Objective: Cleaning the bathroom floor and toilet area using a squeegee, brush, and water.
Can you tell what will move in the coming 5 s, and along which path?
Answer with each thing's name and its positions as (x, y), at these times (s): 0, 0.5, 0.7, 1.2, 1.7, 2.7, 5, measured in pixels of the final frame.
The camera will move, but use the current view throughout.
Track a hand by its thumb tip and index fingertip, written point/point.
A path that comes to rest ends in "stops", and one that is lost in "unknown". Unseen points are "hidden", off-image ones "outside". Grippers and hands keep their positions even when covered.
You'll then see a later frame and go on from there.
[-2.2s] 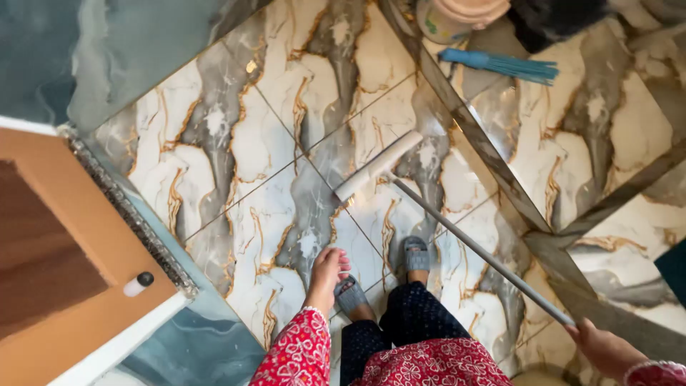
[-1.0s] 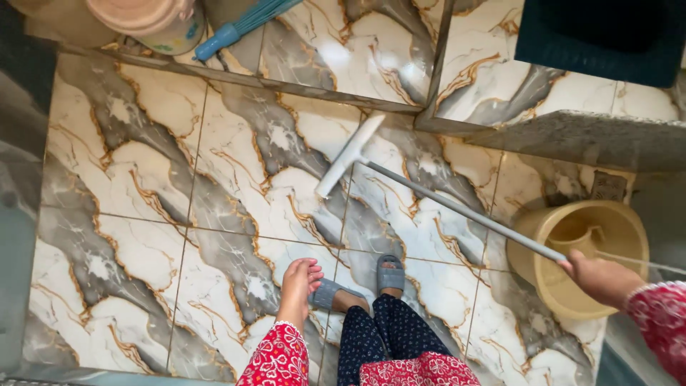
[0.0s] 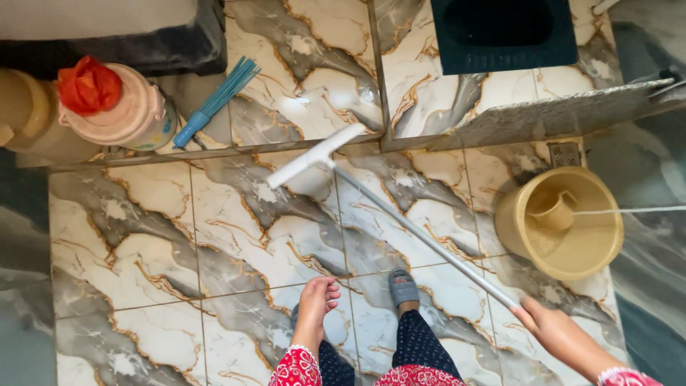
long-handled floor squeegee: (413, 228) (352, 131) (370, 171) (406, 305) (427, 343) outside hidden
beige plastic mug: (555, 211) (555, 211) (555, 211) (555, 211) (555, 211) (555, 211) (567, 230)
left hand: (323, 282)/(330, 282) (244, 288)/(253, 287) (245, 285)/(255, 285) (279, 278)/(287, 282) (334, 289)/(337, 294) (447, 324)/(445, 332) (526, 224)/(525, 220)
right hand: (515, 308)/(525, 314) (410, 188)/(420, 194) (435, 248)/(447, 259) outside unknown

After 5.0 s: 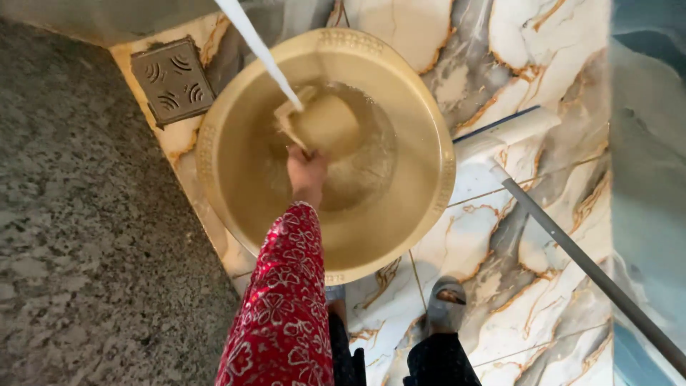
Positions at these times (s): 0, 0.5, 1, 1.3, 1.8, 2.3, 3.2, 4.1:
long-handled floor squeegee: hidden hidden hidden (459, 328) (498, 322) (521, 314) (482, 248) (472, 202)
beige plastic mug: (324, 124) (310, 146) (346, 167) outside outside outside (665, 209) (319, 148)
left hand: (319, 154)/(312, 151) (287, 143)/(278, 133) (304, 210)/(318, 198) (503, 294)/(526, 284) outside outside (539, 153)/(542, 147) (287, 146)/(284, 142)

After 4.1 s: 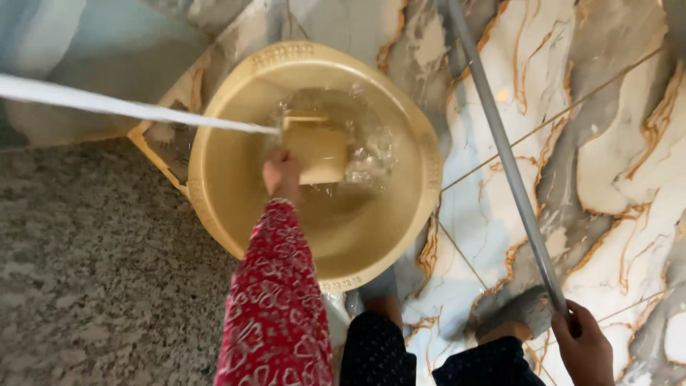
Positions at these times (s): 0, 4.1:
long-handled floor squeegee: (504, 148) (669, 302)
beige plastic mug: (315, 151) (316, 183)
left hand: (293, 158)/(291, 155) outside
right hand: (554, 319)/(566, 307) outside

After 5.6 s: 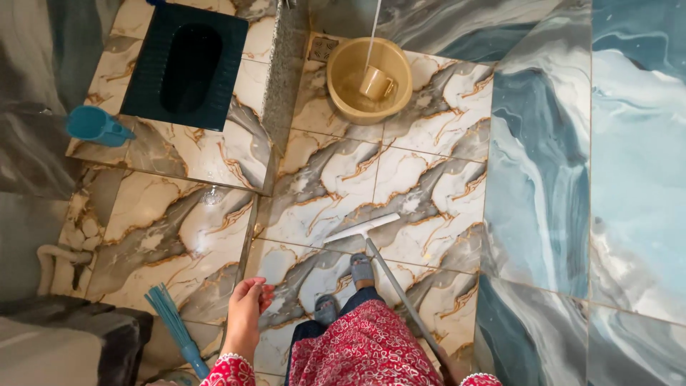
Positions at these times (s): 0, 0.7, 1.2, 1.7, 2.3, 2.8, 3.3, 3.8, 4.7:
long-handled floor squeegee: (397, 286) (365, 187) (412, 240) (383, 281) (288, 363) (293, 362) (309, 311) (339, 215) (504, 227)
left hand: (257, 285)/(262, 281) (278, 294)/(281, 292) (298, 307)/(301, 303) outside outside outside outside (354, 254)/(357, 268) (421, 247)/(423, 261)
right hand: (434, 382)/(432, 358) (396, 221)/(396, 209) (464, 322)/(467, 301) (393, 364)/(390, 357) outside outside (440, 377)/(434, 373) (473, 282)/(467, 276) (617, 235)/(607, 226)

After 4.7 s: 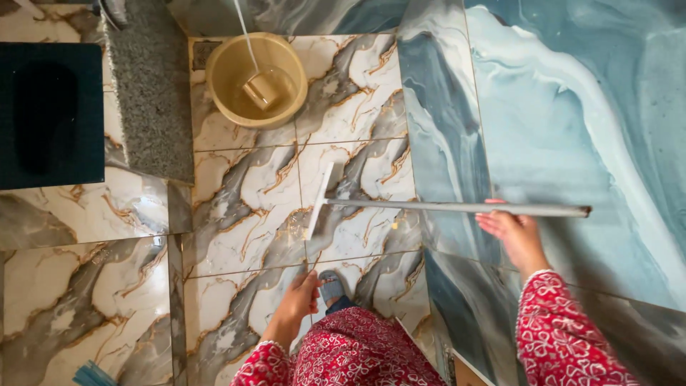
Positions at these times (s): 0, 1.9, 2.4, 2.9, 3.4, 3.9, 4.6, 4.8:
long-handled floor squeegee: (423, 206) hidden (359, 162) stops
beige plastic mug: (262, 91) (262, 91) (264, 85) (265, 64) (220, 179) (183, 294) (214, 259) (233, 234)
blue plastic stick brush: (94, 375) (94, 375) (94, 375) (94, 375) (94, 375) (94, 375) (143, 329) (175, 273)
right hand: (497, 212)/(489, 203) (279, 93)/(276, 77) (267, 81)/(271, 73) (289, 78)/(283, 75) (233, 167)/(219, 167) (194, 284)/(187, 283) (230, 250)/(225, 250) (252, 226)/(247, 227)

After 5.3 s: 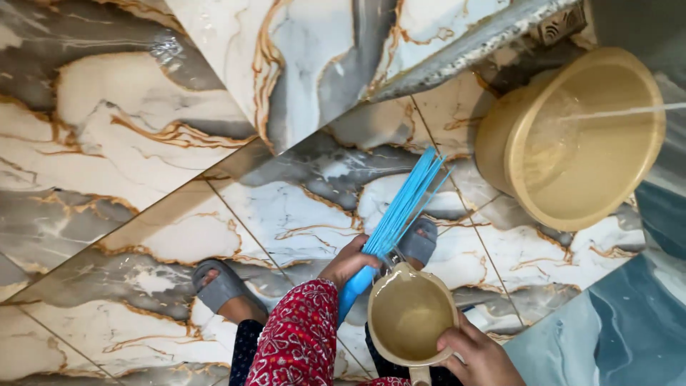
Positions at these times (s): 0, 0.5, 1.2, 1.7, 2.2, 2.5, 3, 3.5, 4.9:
beige plastic mug: (412, 317) (434, 314) (447, 319) (587, 209) (555, 139) stops
blue plastic stick brush: (390, 233) (400, 235) (400, 246) (434, 240) (434, 247) (389, 286) (353, 291) (345, 303) (51, 380)
left hand: (376, 262)/(377, 246) (402, 232)/(397, 222) (407, 231)/(392, 223) (438, 222)/(419, 221) (419, 216)/(435, 230) (367, 245)/(386, 253) (285, 294)/(302, 293) (226, 327)/(247, 321) (114, 327)/(117, 300)
right hand: (443, 361)/(444, 343) (459, 344)/(463, 324) (495, 297)/(496, 301) (616, 224)/(616, 226) (492, 266)/(498, 210) (379, 329)/(371, 290) (362, 308)/(369, 272) (351, 318)/(368, 281) (110, 363)/(149, 302)

